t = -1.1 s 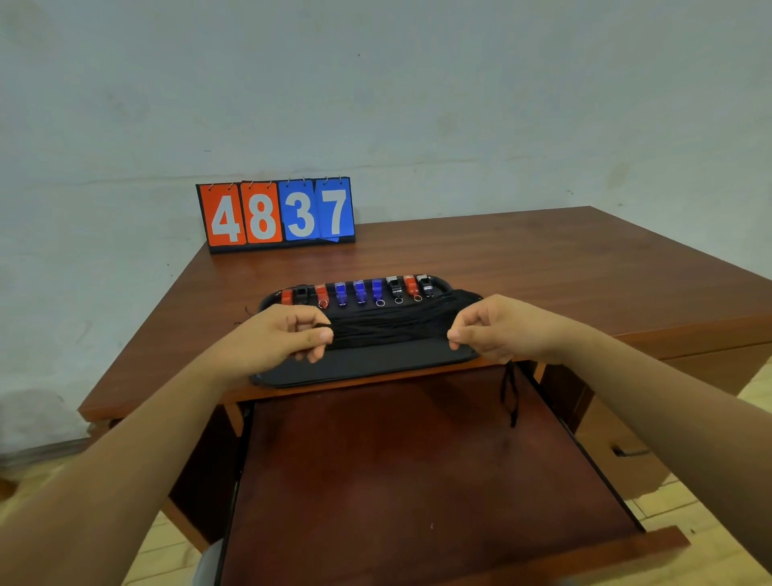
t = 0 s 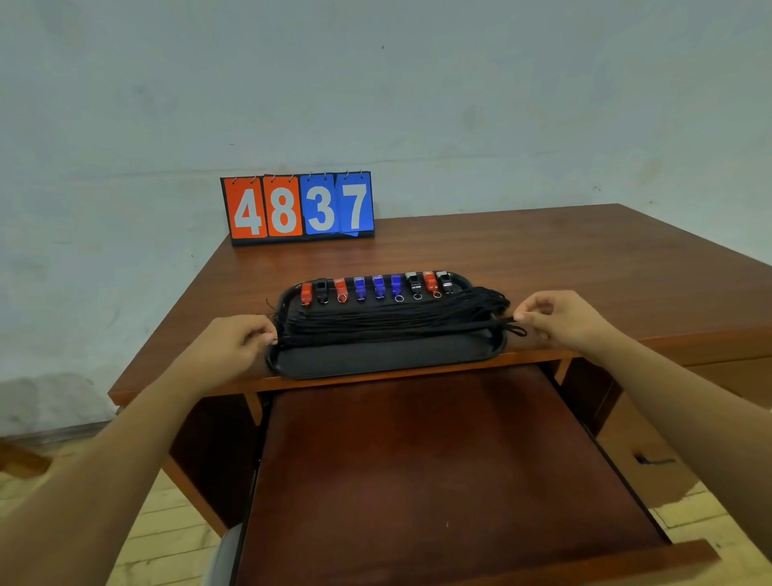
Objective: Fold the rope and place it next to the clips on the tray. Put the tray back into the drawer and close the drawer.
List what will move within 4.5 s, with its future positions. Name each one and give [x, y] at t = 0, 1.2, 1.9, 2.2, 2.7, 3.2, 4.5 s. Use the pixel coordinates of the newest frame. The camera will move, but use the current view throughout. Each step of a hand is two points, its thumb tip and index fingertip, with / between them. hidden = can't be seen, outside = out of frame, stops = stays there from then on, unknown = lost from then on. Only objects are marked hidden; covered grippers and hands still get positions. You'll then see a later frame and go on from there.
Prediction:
black rope: [392, 332] [385, 343] [387, 353] [412, 379] [453, 471] [437, 507] [417, 502]
black tray with colored clips: [384, 325] [382, 325] [385, 334] [410, 363] [453, 451] [436, 490] [420, 479]
left hand: [270, 335]/[275, 346] [284, 300]/[261, 299] [269, 321]/[273, 329] [278, 348]/[283, 355] [290, 429]/[294, 434] [283, 470]/[287, 472] [347, 518]/[341, 505]
right hand: [517, 313]/[517, 321] [481, 291]/[493, 314] [492, 303]/[506, 322] [533, 323]/[549, 350] [598, 396]/[630, 440] [568, 441]/[582, 479] [491, 535]/[480, 476]

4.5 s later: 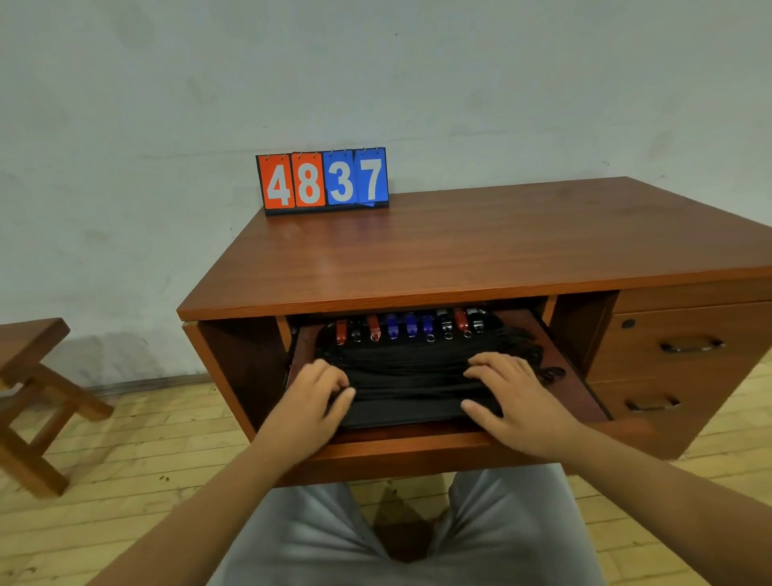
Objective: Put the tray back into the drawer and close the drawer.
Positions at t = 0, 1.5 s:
wooden sliding drawer: [434, 399] [418, 341]
left hand: [355, 390]/[351, 386] [367, 333]/[340, 296]
right hand: [464, 402]/[462, 372] [430, 335]/[457, 292]

